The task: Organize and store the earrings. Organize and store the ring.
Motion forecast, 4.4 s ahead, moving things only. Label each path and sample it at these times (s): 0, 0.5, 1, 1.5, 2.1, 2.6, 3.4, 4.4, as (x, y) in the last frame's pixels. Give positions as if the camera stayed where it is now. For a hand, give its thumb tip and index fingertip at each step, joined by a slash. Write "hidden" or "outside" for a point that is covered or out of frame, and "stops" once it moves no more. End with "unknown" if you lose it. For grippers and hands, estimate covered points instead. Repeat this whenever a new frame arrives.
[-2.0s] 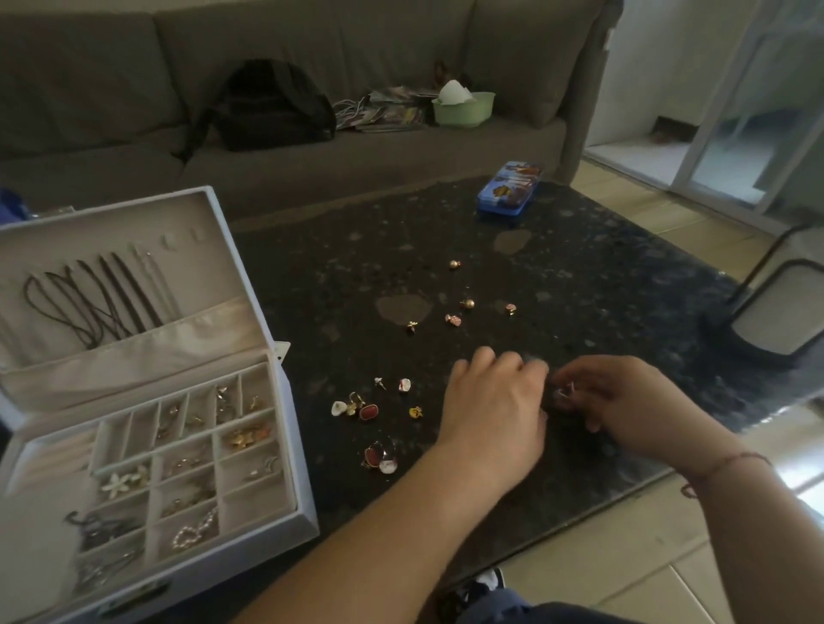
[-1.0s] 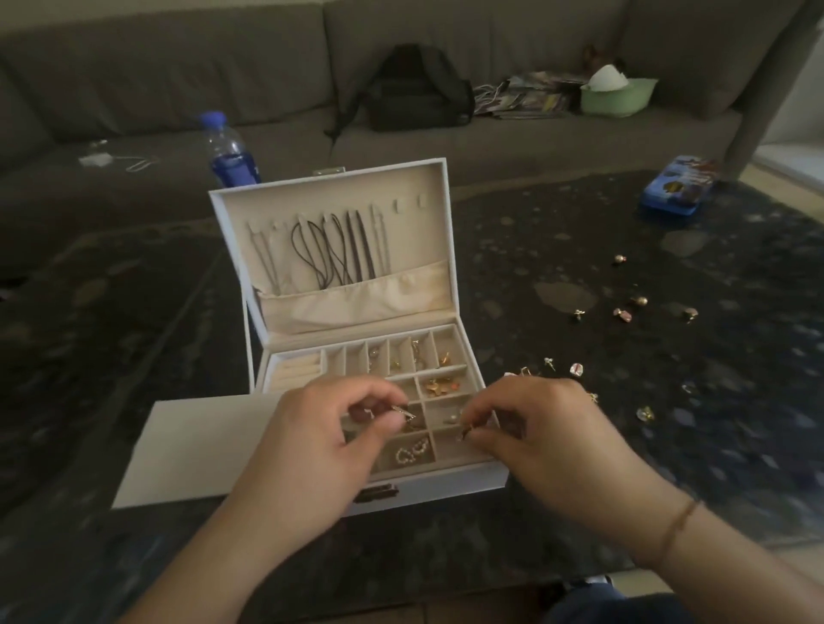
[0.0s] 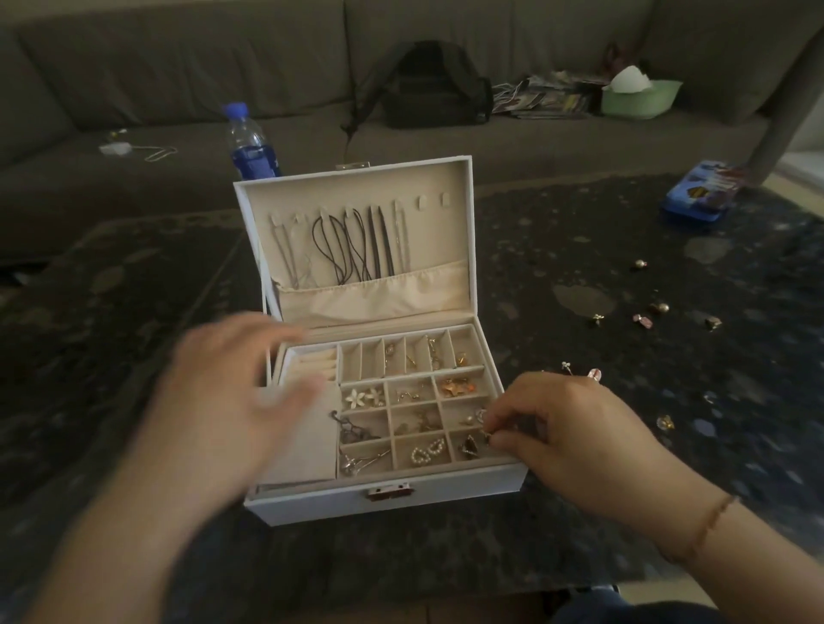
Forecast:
beige inner cover flap of jewelry box: (294, 440) (294, 440) (313, 383) (416, 416) (450, 451) stops
left hand: (329, 372)/(317, 329) (56, 352)/(119, 369) (270, 342)/(297, 350) (484, 519)/(461, 472) (469, 467)/(468, 484) (510, 475)/(504, 482) (574, 391)/(582, 373) (304, 361)/(305, 353)
right hand: (488, 434)/(477, 430) (499, 393)/(495, 394) (495, 316)/(463, 317) (479, 399)/(473, 380) (492, 391)/(489, 363) (582, 378)/(586, 363) (598, 372)/(605, 368) (519, 430)/(503, 407)

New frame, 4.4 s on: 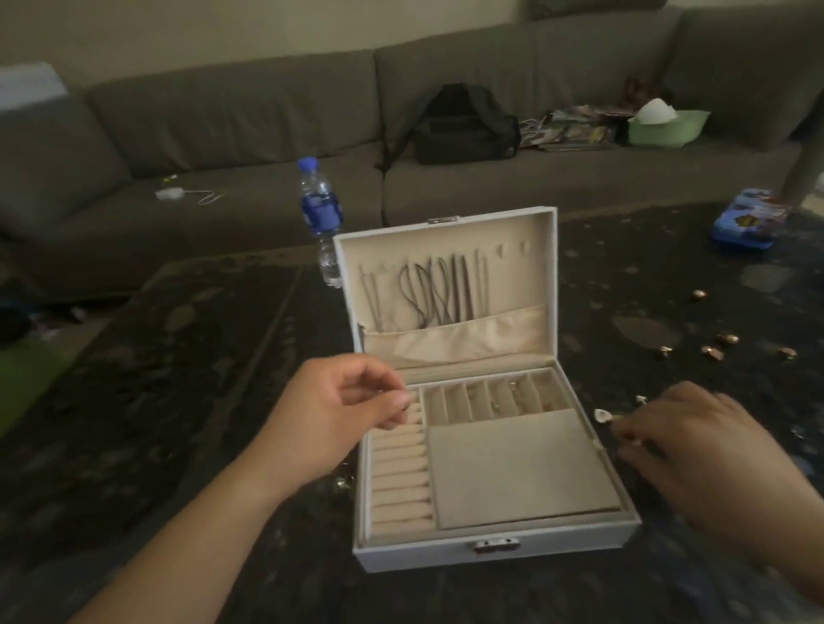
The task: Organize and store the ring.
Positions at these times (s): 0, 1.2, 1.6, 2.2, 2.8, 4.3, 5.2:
red oval earring: hidden (365, 376) (365, 372) (378, 386) hidden hidden (382, 401)
left hand: (406, 401)/(407, 393) (363, 372)/(363, 363) (364, 375)/(367, 360) (358, 364)/(364, 364) (336, 352)/(348, 353) (450, 445)/(440, 416) (522, 556)/(516, 486)
right hand: (611, 467)/(593, 444) (404, 395)/(393, 406) (408, 370)/(386, 360) (376, 389)/(378, 381) (369, 402)/(370, 394) (467, 394)/(464, 383) (618, 405)/(620, 406)

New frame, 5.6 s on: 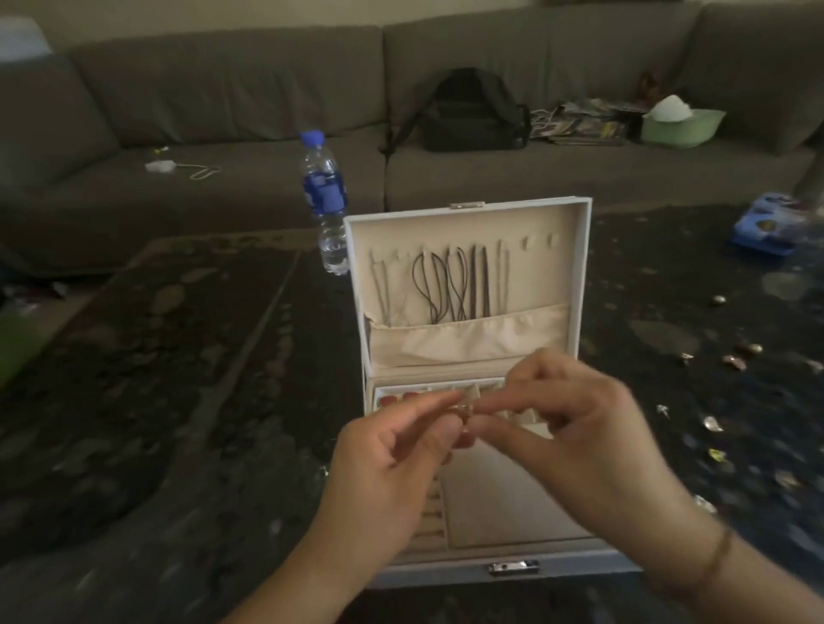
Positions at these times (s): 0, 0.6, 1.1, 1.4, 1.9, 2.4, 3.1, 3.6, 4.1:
thin gold loop earring: (463, 410) (413, 400) (399, 401) (390, 410) (386, 411) hidden hidden hidden hidden
pale gold flower earring: (631, 431) (631, 431) (631, 431) (631, 431) (631, 431) (631, 431) (631, 431) (631, 431) (652, 416)
left hand: (458, 423)/(470, 392) (411, 395)/(422, 392) (349, 365)/(361, 354) (358, 378)/(367, 373) (368, 384)/(376, 381) (371, 392)/(377, 382) (390, 402)/(398, 391) (466, 457)/(465, 444) (473, 459)/(470, 443)
right hand: (469, 429)/(465, 412) (417, 407)/(406, 356) (409, 398)/(408, 409) (396, 407)/(396, 410) (393, 398)/(396, 401) (381, 401)/(375, 396) (386, 408)/(385, 392) (649, 418)/(640, 403) (642, 418)/(647, 409)

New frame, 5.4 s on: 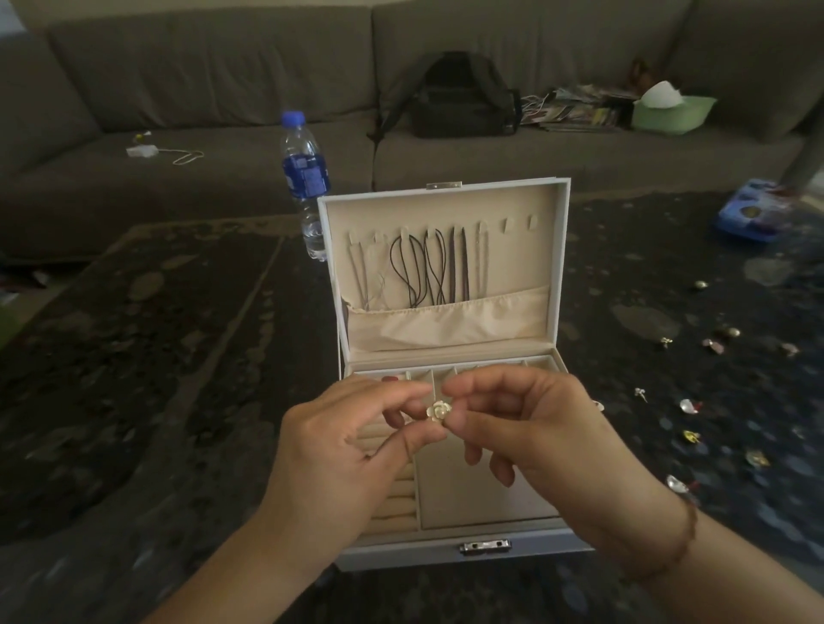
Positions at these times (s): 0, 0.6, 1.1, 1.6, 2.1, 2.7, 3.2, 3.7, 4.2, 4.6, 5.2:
pale gold flower earring: (439, 412) (417, 418) (376, 405) (392, 416) (399, 406) stops
crystal flower stud earring: (767, 569) (767, 569) (767, 569) (767, 569) (767, 569) (767, 569) (767, 569) (767, 569) (767, 569) (767, 569) (724, 534)
left hand: (444, 425)/(433, 383) (418, 423)/(405, 335) (381, 394)/(360, 324) (318, 367)/(316, 321) (334, 370)/(338, 328) (340, 368)/(343, 331) (362, 390)/(370, 370) (390, 425)/(399, 412) (388, 428)/(396, 417) (472, 470)/(471, 459) (733, 515)/(723, 507)
right hand: (443, 423)/(439, 400) (417, 432)/(414, 413) (379, 405)/(379, 404) (388, 411)/(390, 417) (398, 398)/(407, 400) (386, 398)/(396, 401) (536, 285)/(533, 293) (587, 418)/(585, 401) (683, 420)/(656, 405) (808, 482)/(786, 462) (731, 553)/(761, 552)

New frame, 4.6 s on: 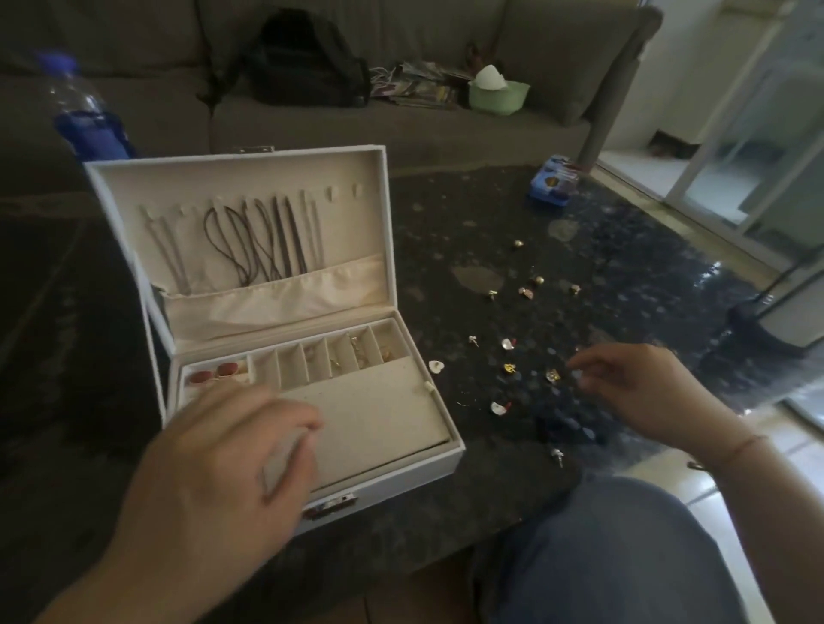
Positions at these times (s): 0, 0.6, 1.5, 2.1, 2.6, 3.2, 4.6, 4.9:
crystal flower stud earring: (556, 455) (522, 437) (441, 392) (216, 389) (221, 399) hidden hidden hidden
small gold stud earring: (491, 295) (491, 295) (491, 295) (491, 295) (491, 295) (491, 295) hidden (438, 315)
left hand: (306, 436)/(310, 426) (527, 420)/(523, 416) (445, 398)/(456, 384) (161, 426)/(155, 362) (152, 425)/(145, 358) (390, 369)/(406, 357) (515, 288)/(516, 281) (438, 322)/(447, 297)
right hand: (580, 384)/(565, 373) (536, 450)/(553, 444) (436, 423)/(430, 369) (197, 397)/(193, 382) (196, 408)/(206, 387) (499, 343)/(504, 334) (530, 322)/(528, 324) (471, 287)/(452, 300)

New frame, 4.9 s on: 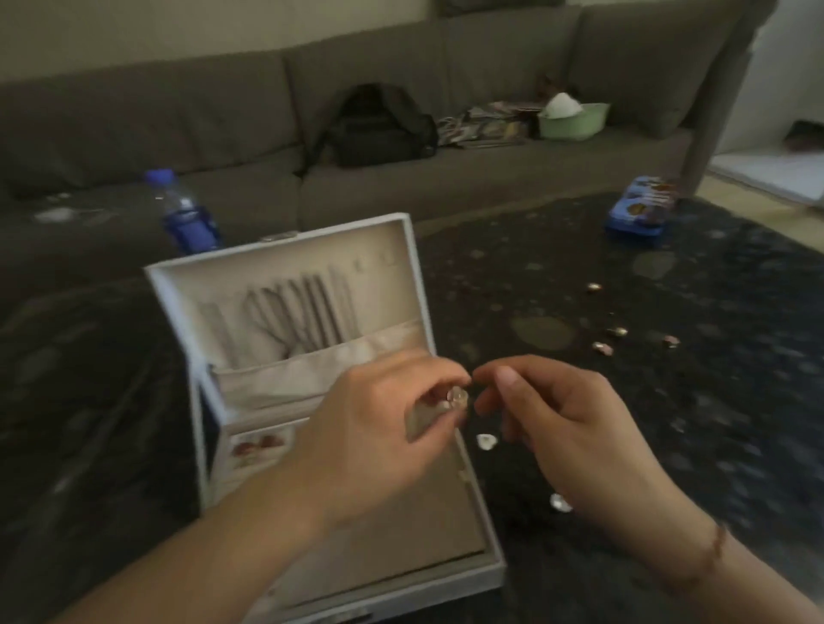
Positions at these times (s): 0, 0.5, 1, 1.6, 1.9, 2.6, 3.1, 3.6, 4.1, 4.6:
small gold stud earring: (457, 398) (347, 435) (253, 466) (248, 477) (249, 477) hidden hidden hidden hidden hidden
gold ball earring: (594, 287) (594, 287) (594, 287) (594, 287) (594, 287) (594, 287) (594, 287) (630, 300) (679, 317) (541, 356)
gold ball earring: (619, 332) (619, 332) (619, 332) (619, 332) (619, 332) (619, 332) (619, 332) (619, 332) (621, 334) (497, 337)
left hand: (458, 406)/(467, 377) (183, 492)/(168, 425) (214, 475)/(163, 424) (216, 477)/(167, 415) (214, 479)/(166, 418) (435, 395)/(451, 392) (613, 352)/(601, 324) (606, 359)/(606, 342) (628, 334)/(631, 326) (488, 346)/(499, 339)
right hand: (495, 365)/(472, 382) (248, 466)/(243, 465) (244, 450)/(235, 460) (237, 463)/(238, 470) (237, 461)/(256, 460) (495, 396)/(503, 399) (611, 286)/(593, 258) (603, 280)/(588, 274) (687, 310)/(674, 307) (548, 357)/(538, 344)

